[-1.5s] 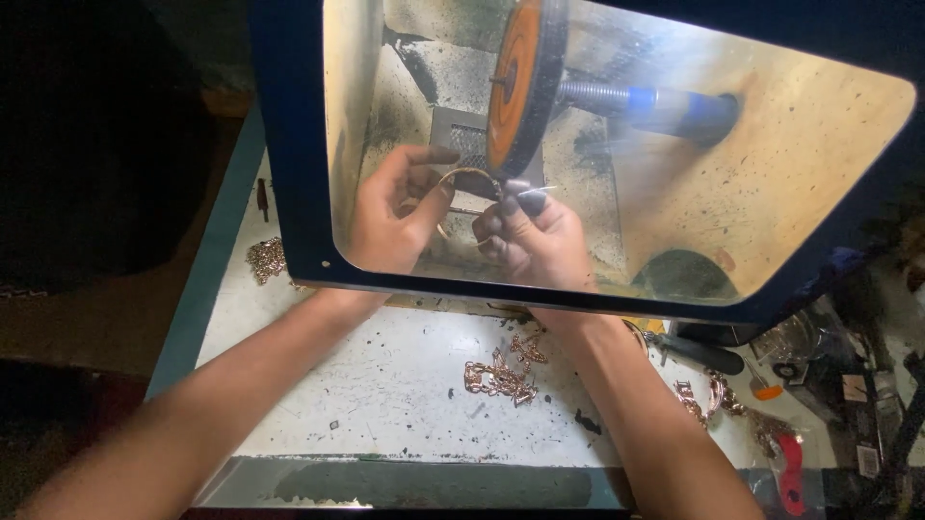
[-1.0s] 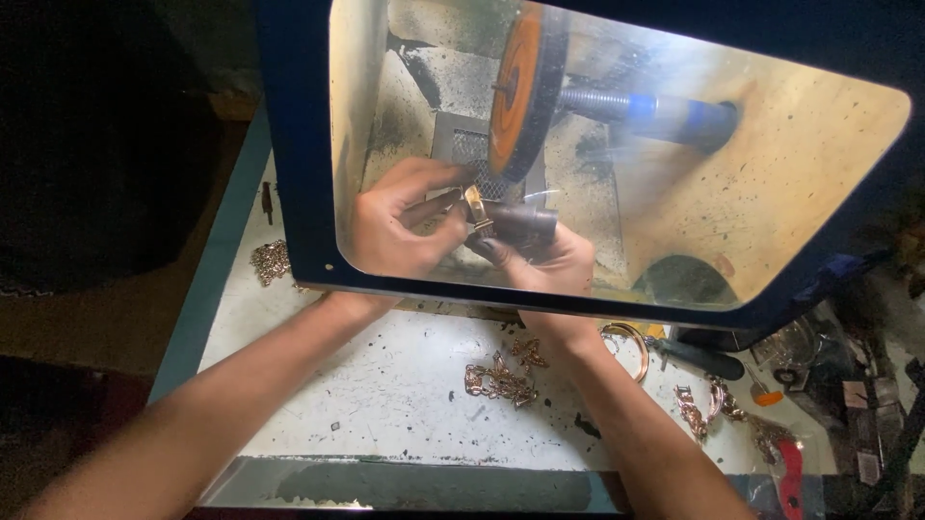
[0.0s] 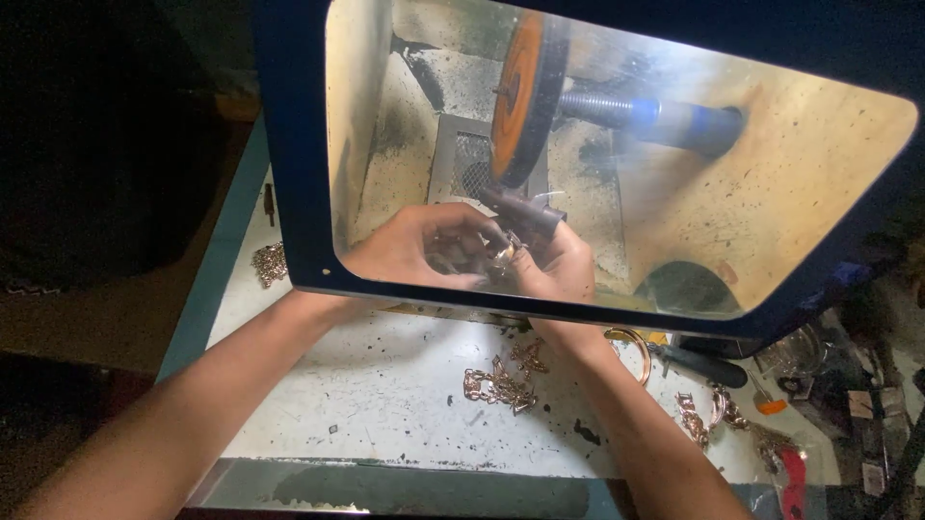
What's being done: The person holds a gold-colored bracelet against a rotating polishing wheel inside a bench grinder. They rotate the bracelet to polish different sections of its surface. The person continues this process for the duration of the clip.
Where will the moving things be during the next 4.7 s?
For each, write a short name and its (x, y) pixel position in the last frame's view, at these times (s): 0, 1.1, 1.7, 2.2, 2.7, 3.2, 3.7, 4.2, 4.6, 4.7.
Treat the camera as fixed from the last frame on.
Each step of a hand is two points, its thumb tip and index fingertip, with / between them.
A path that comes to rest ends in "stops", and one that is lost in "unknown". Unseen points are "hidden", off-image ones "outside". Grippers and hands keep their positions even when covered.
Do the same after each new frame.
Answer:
gold bangle bracelet: (502, 256) (480, 247) (473, 265) (474, 247) (476, 200) (471, 196) (475, 222) (472, 219) (475, 224) (478, 227)
left hand: (486, 284)/(508, 231) (482, 262)/(454, 233) (467, 234)/(479, 250) (446, 216)/(467, 216) (476, 209)/(477, 170) (470, 204)/(464, 163) (455, 192)/(476, 180) (453, 190)/(474, 186) (452, 197)/(475, 189) (455, 201)/(478, 191)
right hand: (485, 229)/(495, 198) (474, 273)/(499, 211) (488, 311)/(491, 222) (481, 266)/(491, 214) (497, 197)/(492, 200) (496, 197)/(490, 201) (485, 235)/(484, 226) (466, 247)/(468, 233) (473, 245)/(470, 231) (473, 242)/(474, 228)

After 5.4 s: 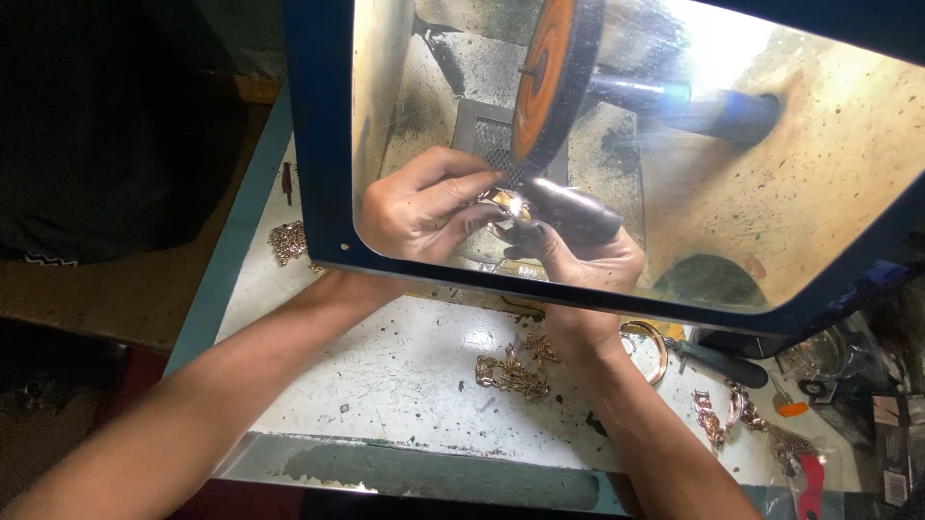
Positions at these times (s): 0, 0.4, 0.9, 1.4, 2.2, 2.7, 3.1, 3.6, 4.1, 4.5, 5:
gold bangle bracelet: (506, 211) (521, 211) (517, 208) (521, 196) (514, 195) (513, 193) (512, 194) (520, 191) stops
left hand: (500, 203)/(504, 177) (511, 208)/(509, 182) (515, 210)/(507, 179) (501, 188)/(506, 169) (509, 164)/(516, 154) (513, 160)/(516, 152) (514, 167)/(521, 153) (494, 192)/(529, 164) (516, 188)/(520, 158) (507, 184)/(512, 158) (508, 182)/(512, 159)
right hand: (520, 215)/(533, 190) (537, 216)/(603, 155) (535, 202)/(590, 153) (540, 192)/(581, 162) (532, 192)/(572, 170) (515, 199)/(528, 182) (508, 211)/(517, 197) (519, 192)/(516, 184) (514, 206)/(519, 187) (521, 196)/(519, 186) (507, 209)/(516, 194)

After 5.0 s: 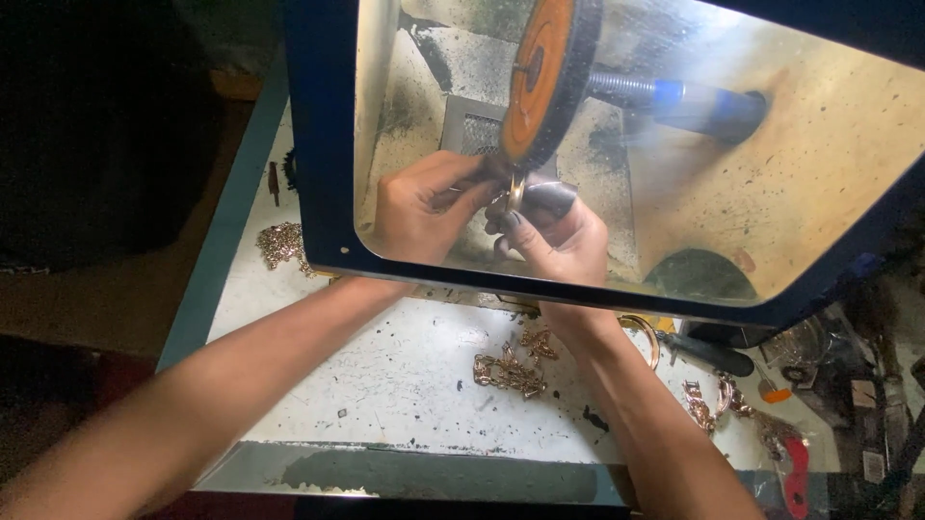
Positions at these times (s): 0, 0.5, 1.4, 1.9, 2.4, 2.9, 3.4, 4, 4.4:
gold bangle bracelet: (512, 195) (515, 196) (491, 217) (495, 229) (501, 235) (486, 219) (468, 206) stops
green polishing compound lump: hidden hidden hidden hidden hidden (522, 185) (512, 183) (532, 181) (532, 212)
left hand: (499, 184)/(503, 161) (497, 182)/(507, 159) (469, 236)/(484, 184) (474, 241)/(508, 202) (476, 241)/(512, 209) (480, 226)/(495, 198) (449, 207)/(462, 174) (461, 203)/(470, 179) (462, 201)/(467, 169)
right hand: (500, 212)/(508, 196) (513, 204)/(514, 190) (525, 218)/(522, 196) (509, 226)/(521, 199) (525, 233)/(542, 208) (504, 199)/(558, 139) (496, 187)/(549, 136) (517, 186)/(571, 137) (529, 226)/(553, 196)

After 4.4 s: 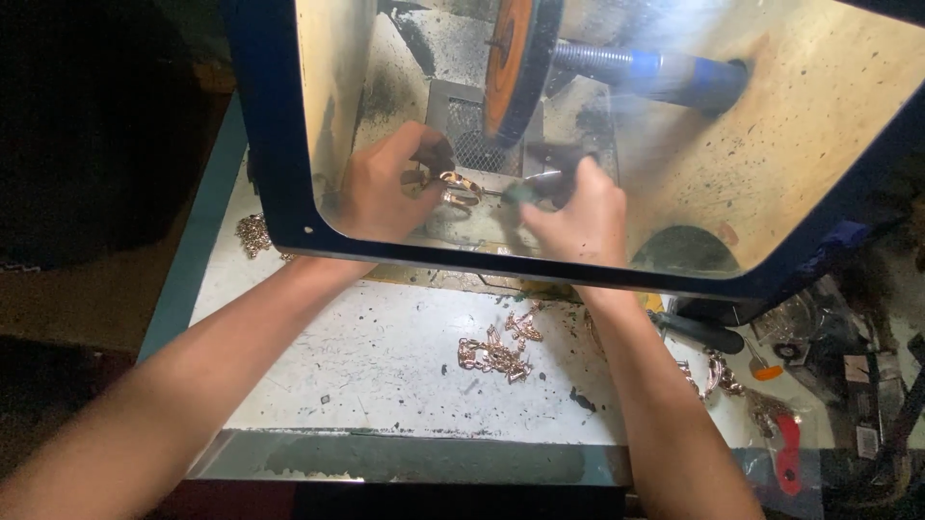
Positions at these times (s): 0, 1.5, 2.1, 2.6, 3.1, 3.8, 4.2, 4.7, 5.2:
gold bangle bracelet: (457, 188) (489, 173) stops
left hand: (445, 184)/(448, 150) (466, 159)/(483, 144) (465, 167)/(478, 142) (478, 165)/(485, 142) (476, 166)/(484, 143) (480, 163)/(488, 147) (476, 160)/(484, 141) (472, 158)/(480, 141) (479, 159)/(488, 139)
right hand: (515, 208)/(539, 176) (457, 194)/(475, 171) (469, 192)/(481, 169) (483, 192)/(489, 177) stops

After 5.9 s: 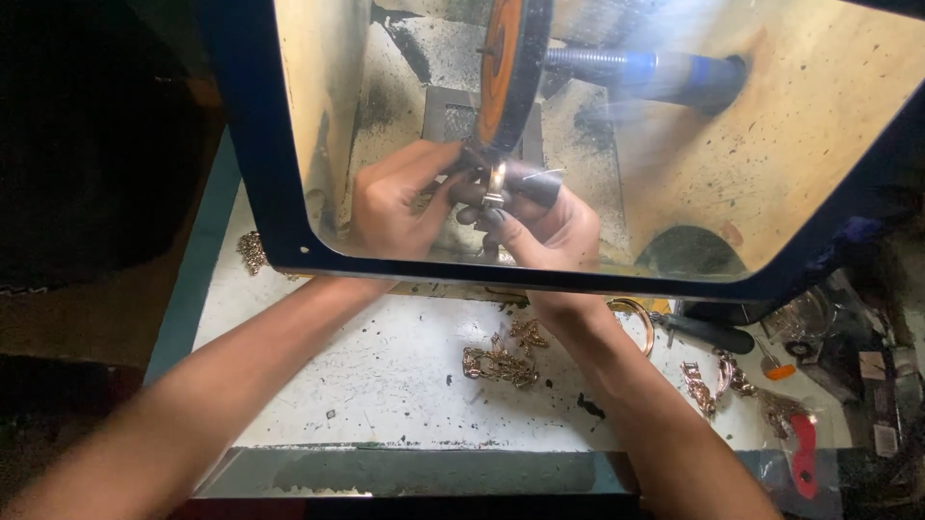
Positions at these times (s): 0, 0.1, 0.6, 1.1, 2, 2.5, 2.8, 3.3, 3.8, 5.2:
left hand: (474, 164)/(481, 149) (473, 165)/(482, 149) (470, 169)/(483, 153) (474, 164)/(478, 150) (472, 167)/(479, 152) (476, 166)/(483, 152) (476, 162)/(485, 151) (476, 162)/(482, 151) (476, 163)/(482, 151) (463, 185)/(455, 141)
right hand: (484, 210)/(485, 182) (481, 209)/(485, 181) (487, 200)/(484, 177) (479, 213)/(483, 184) (490, 195)/(484, 182) (493, 187)/(485, 180) (494, 183)/(486, 175) (498, 183)/(487, 175) (500, 183)/(491, 176) (472, 204)/(479, 184)

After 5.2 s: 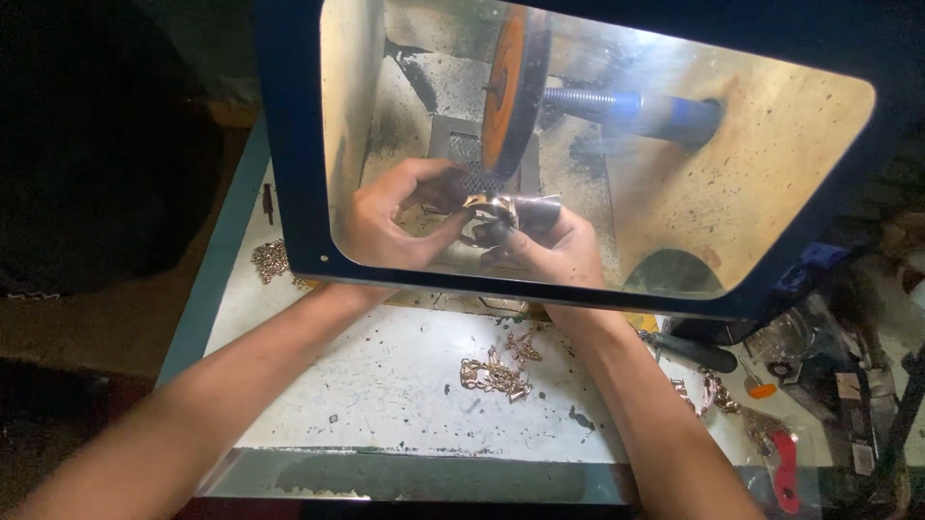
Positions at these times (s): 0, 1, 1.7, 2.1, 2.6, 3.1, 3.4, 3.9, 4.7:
gold bangle bracelet: (490, 214) (472, 202) (467, 200) (485, 198) (483, 204) (474, 201) (470, 200) (486, 203) (482, 207)
left hand: (470, 209)/(465, 169) (463, 179)/(452, 143) (458, 174)/(449, 140) (469, 180)/(467, 156) (468, 179)/(473, 170) (455, 179)/(463, 160) (457, 174)/(461, 158) (465, 176)/(471, 165) (466, 183)/(469, 171)
right hand: (479, 226)/(485, 208) (484, 199)/(491, 186) (481, 195)/(485, 184) (482, 218)/(500, 193) (485, 222)/(504, 198) (485, 207)/(494, 194) (480, 201)/(487, 190) (482, 231)/(504, 202) (502, 200)/(502, 207)

